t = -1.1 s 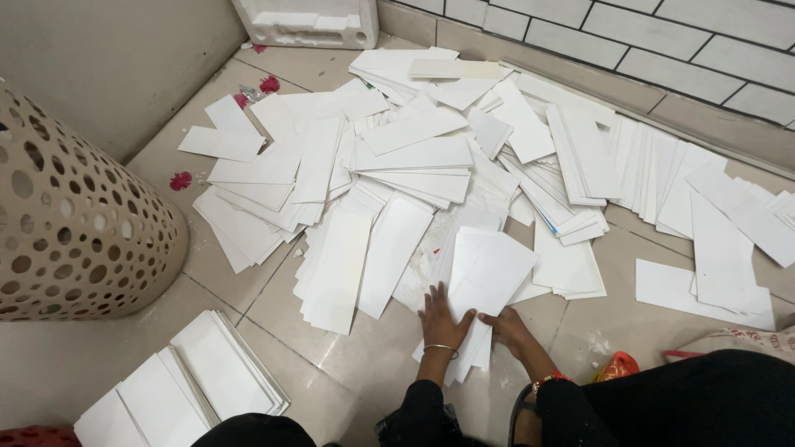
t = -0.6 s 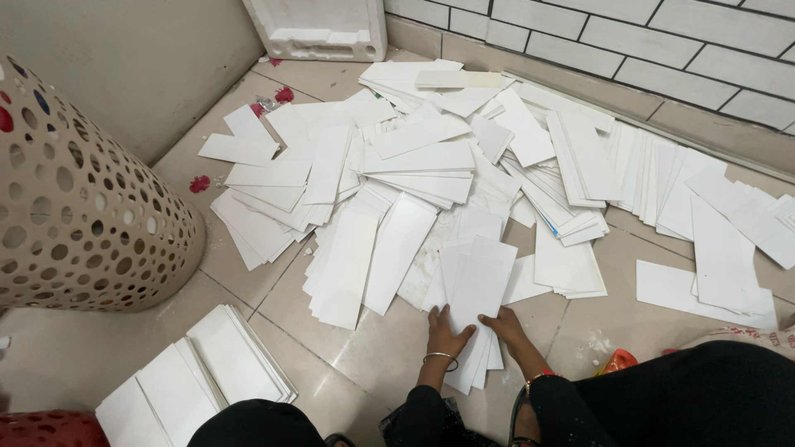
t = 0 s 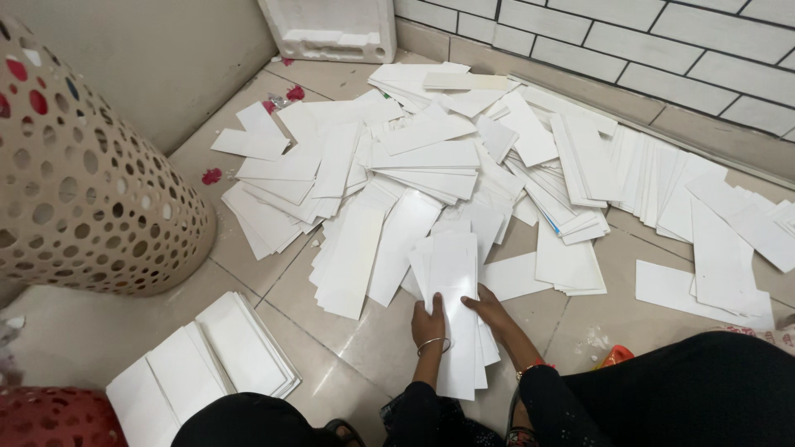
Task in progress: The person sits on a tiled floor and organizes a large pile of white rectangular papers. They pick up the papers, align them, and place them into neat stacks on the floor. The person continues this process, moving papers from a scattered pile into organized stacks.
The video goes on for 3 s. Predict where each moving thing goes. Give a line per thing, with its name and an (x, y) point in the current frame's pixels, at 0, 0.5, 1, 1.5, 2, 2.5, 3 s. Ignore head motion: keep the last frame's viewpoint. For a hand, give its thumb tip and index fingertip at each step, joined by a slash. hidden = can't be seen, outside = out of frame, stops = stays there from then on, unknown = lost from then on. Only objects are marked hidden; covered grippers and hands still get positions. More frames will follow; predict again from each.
bundle of white rectangular papers: (455, 310) (359, 284) (311, 355) (315, 362) (287, 382) outside (274, 370)
left hand: (440, 294)/(429, 306) (374, 316)/(332, 311) (343, 335)/(252, 355) (342, 346)/(251, 362) (301, 371)/(231, 378) outside (257, 390)/(229, 410)
right hand: (461, 299)/(465, 285) (375, 318)/(372, 309) (322, 352)/(314, 337) (317, 362)/(309, 353) (301, 385)/(292, 368) (273, 415)/(274, 403) (308, 371)/(305, 376)

